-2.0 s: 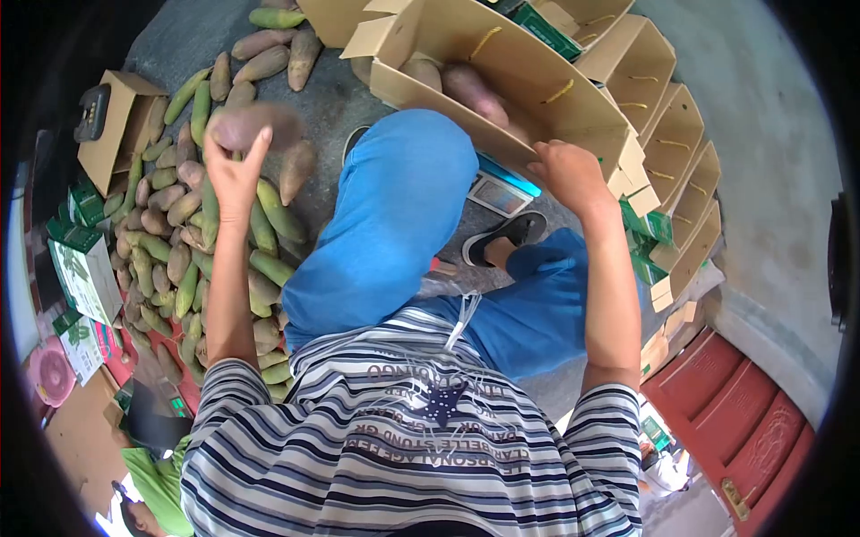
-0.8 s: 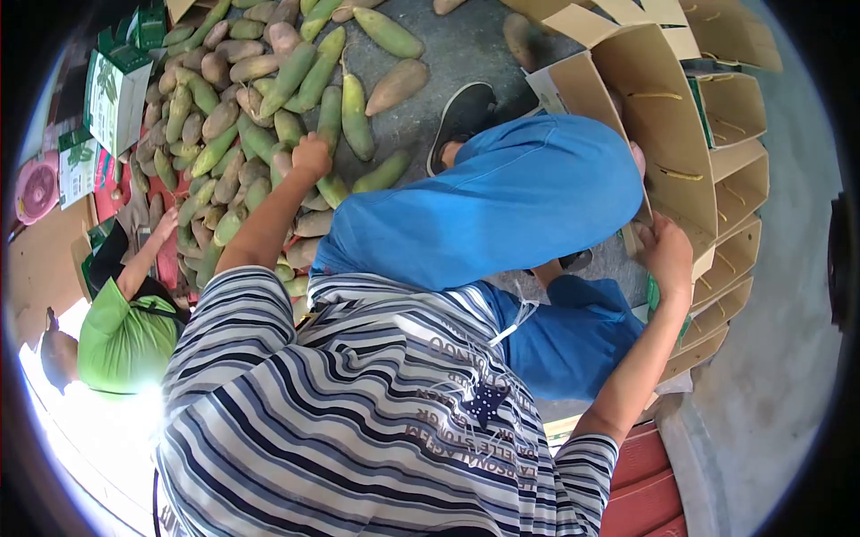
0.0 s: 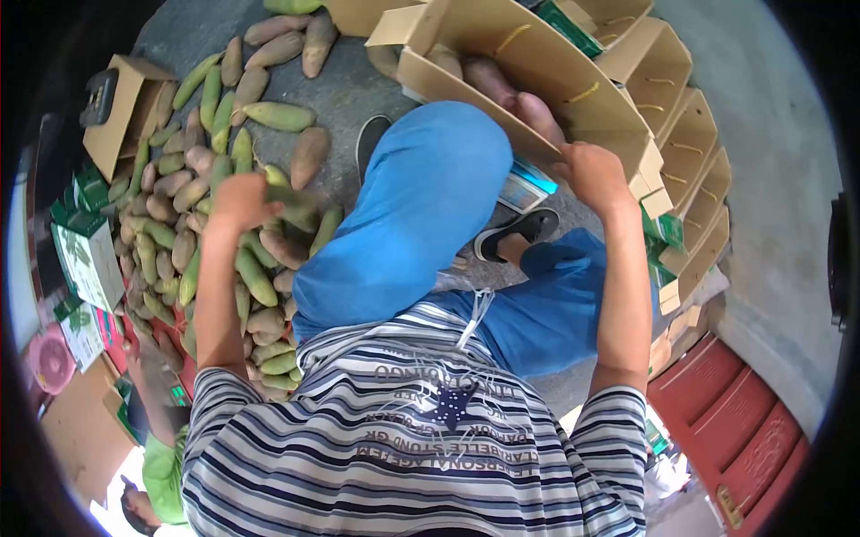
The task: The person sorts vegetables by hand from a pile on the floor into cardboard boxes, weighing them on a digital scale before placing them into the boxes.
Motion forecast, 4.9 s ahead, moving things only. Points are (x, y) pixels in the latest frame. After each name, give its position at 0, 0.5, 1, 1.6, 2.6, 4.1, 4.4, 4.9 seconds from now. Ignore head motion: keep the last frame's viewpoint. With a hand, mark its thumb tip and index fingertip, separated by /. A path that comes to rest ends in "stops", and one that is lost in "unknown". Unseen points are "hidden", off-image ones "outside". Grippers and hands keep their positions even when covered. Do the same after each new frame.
cardboard box with yellow rope handles: (531, 87) (535, 86) (512, 83) (515, 79) (549, 103) (509, 78) stops
long green radish: (289, 205) (517, 81) hidden hidden hidden hidden hidden hidden
brown tapered radish: (309, 156) (309, 156) (308, 156) (319, 152) (479, 72) (478, 61) stops
yellow-green radish with root tail: (275, 179) (275, 179) (275, 179) (275, 179) hidden (287, 199) (287, 197) (299, 184)
left hand: (276, 208)/(257, 190) (401, 60)/outside (299, 152)/(288, 136) (329, 164)/(304, 155) (488, 61)/(515, 23) (282, 182)/(273, 175) (270, 185)/(262, 182) (307, 177)/(293, 186)
right hand: (558, 169)/(567, 163) (557, 164)/(564, 159) (556, 164)/(562, 154) (563, 166)/(562, 151) (533, 153)/(528, 141) (538, 149)/(544, 136) stops

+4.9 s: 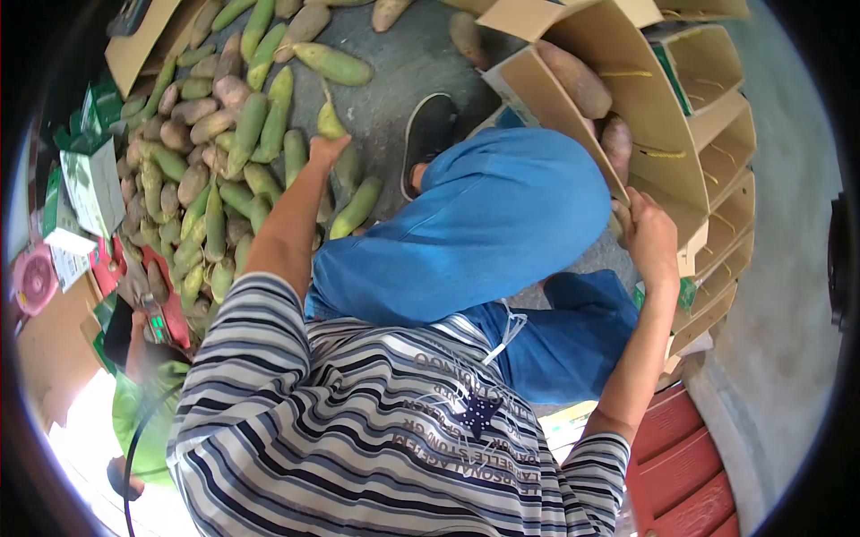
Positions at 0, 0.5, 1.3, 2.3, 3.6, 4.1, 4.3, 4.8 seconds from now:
cardboard box with yellow rope handles: (611, 121) (632, 129) (640, 153) (644, 208) (656, 192) (656, 209) (654, 190) (660, 198)
yellow-green radish with root tail: (336, 141) outside (378, 2) hidden hidden hidden hidden hidden
left hand: (348, 136)/(328, 140) (381, 13)/outside outside (639, 175)/(651, 131) (601, 198)/(622, 171) (663, 202)/(694, 174) (652, 164)/(669, 146) (632, 165)/(644, 138)
right hand: (619, 206)/(624, 192) (617, 206)/(626, 202) (619, 206)/(612, 199) (658, 267)/(658, 254) (664, 270)/(664, 263) (676, 267)/(693, 258) (676, 258)/(688, 245) (678, 318)/(666, 296)

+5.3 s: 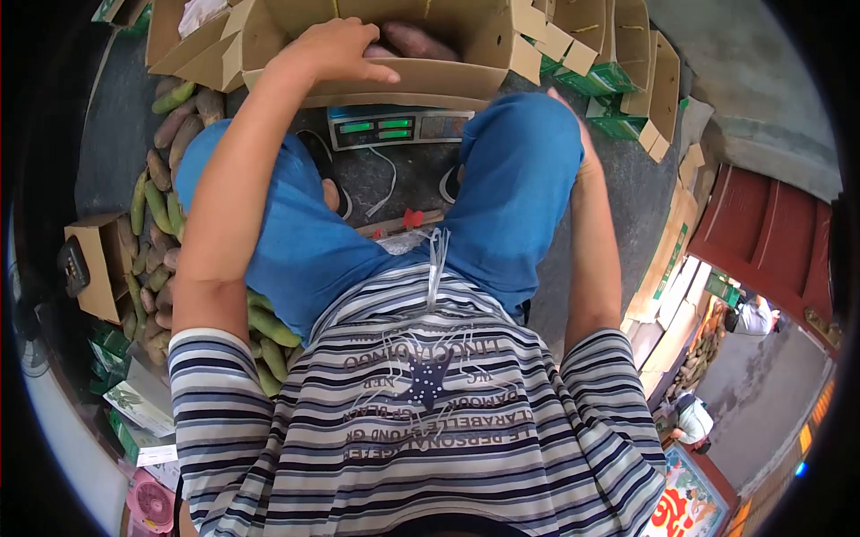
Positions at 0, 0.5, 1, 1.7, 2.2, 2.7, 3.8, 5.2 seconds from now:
cardboard box with yellow rope handles: (376, 47) (378, 50) (375, 43) (375, 54) (377, 57) (378, 52) (372, 38) (575, 333)
left hand: (384, 72)/(369, 38) (357, 80)/(361, 47) (353, 80)/(353, 59) (361, 82)/(362, 43) (361, 83)/(362, 49) (364, 84)/(363, 51) (369, 72)/(363, 64) (456, 40)/(465, 27)
right hand: (547, 99)/(523, 101) (524, 132)/(512, 128) (537, 131)/(526, 127) (526, 87)/(524, 78) (516, 85)/(514, 75) (507, 77)/(506, 69) outside (568, 352)/(562, 358)

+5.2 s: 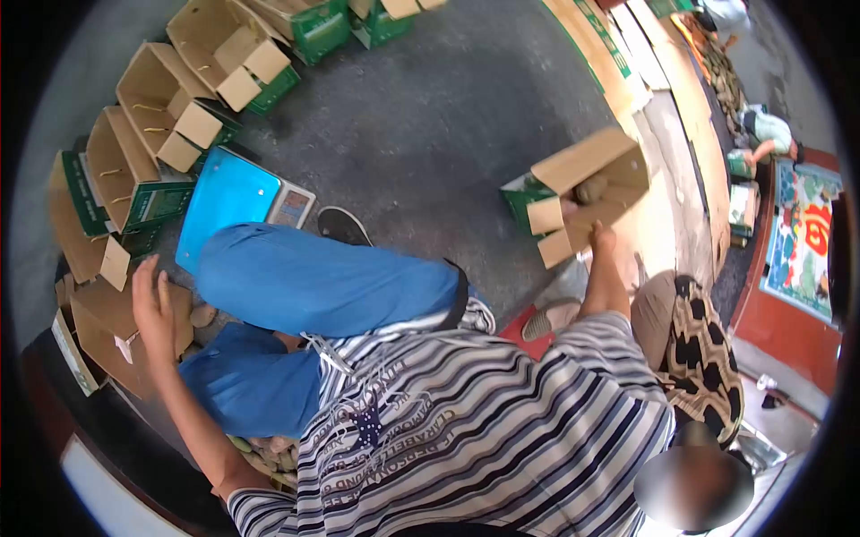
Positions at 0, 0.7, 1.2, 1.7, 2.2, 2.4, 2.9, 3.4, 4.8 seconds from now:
cardboard box with green printed sides: (390, 13) outside outside (395, 99) (424, 92) (289, 21) (132, 283) (148, 309) (161, 299)
left hand: (162, 274)/(157, 256) (198, 297)/(190, 286) (196, 300)/(186, 287) (196, 292)/(186, 281) (115, 296)/(89, 300) (224, 312)/(211, 291) (237, 315)/(223, 305) (222, 317)/(214, 306) (293, 424)/(283, 435)
right hand: (593, 221)/(596, 228) (374, 14)/(378, 2) (367, 21)/(383, 23) (399, 150)/(418, 147) (455, 86)/(463, 85) (401, 53)/(414, 41) (171, 256)/(165, 248) (171, 279)/(154, 271) (195, 266)/(189, 262)

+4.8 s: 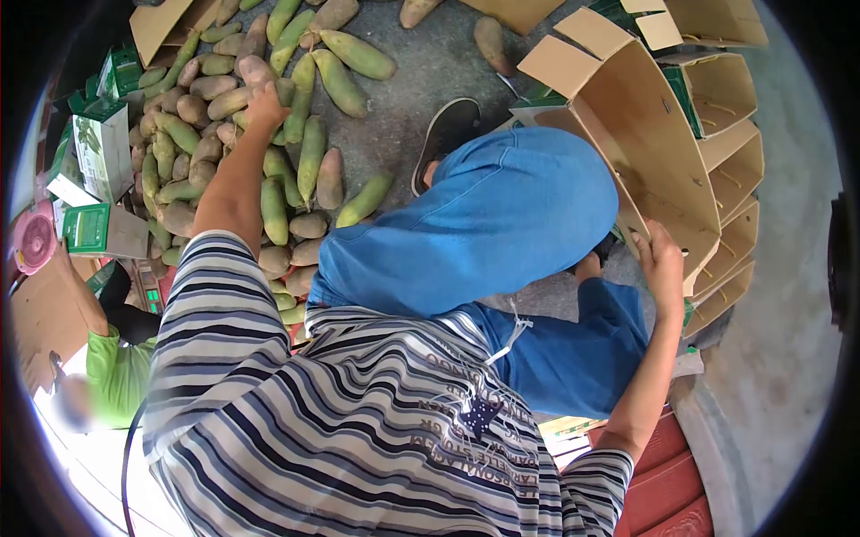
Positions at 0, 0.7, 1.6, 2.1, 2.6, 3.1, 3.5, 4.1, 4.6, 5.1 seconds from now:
cardboard box with green printed sides: (642, 148) (650, 169) (647, 172) (645, 166) (646, 166) (652, 168) (655, 180) (642, 168) (642, 156) (641, 150)
green radish: (274, 211) (329, 70) (615, 161) stops
thick dark green radish: (312, 154) hidden hidden (314, 141) (327, 137) (529, 52) (746, 239) hidden hidden hidden
left hand: (287, 109)/(270, 85) (339, 67)/(307, 42) (564, 82)/(559, 56) (316, 152)/(301, 143) (332, 154)/(304, 142) (493, 86)/(462, 30) (715, 216)/(754, 201) (584, 49)/(588, 22) (364, 87)/(349, 98) (353, 78)/(361, 91)

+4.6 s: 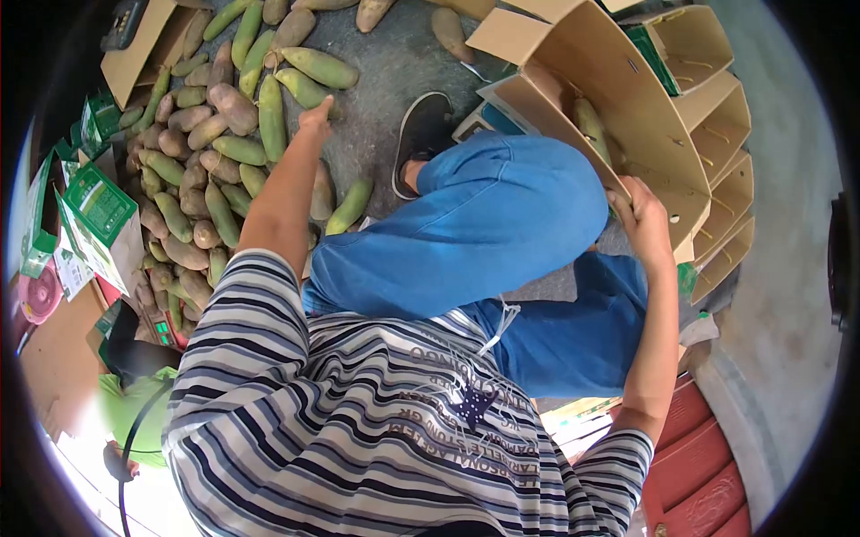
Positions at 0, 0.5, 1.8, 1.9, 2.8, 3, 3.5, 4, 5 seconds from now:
yellow-green radish with root tail: (304, 90) (313, 93) (572, 112) stops
cardboard box with green printed sides: (611, 121) (609, 115) (609, 119) (609, 115) (625, 131) (639, 159) (645, 158) (674, 204) (664, 196)
plump light green radish: (321, 67) (321, 67) (322, 66) (322, 66) outside (655, 99) (641, 168) (652, 173) (664, 194)
left hand: (332, 96)/(319, 110) (318, 90)/(329, 101) (347, 69)/(336, 81) (347, 65)/(337, 80) (429, 46)/(415, 5) (609, 105)/(639, 48) (615, 144)/(617, 115) (641, 250)/(658, 234) (714, 189)/(735, 151)
right hand: (615, 195)/(615, 182) (615, 193)/(615, 181) (613, 195)/(614, 182) (613, 194)/(614, 182) (616, 198)/(618, 184) (617, 202)/(616, 188) (605, 199)/(606, 181) (626, 219)/(633, 203) (674, 221)/(677, 210)

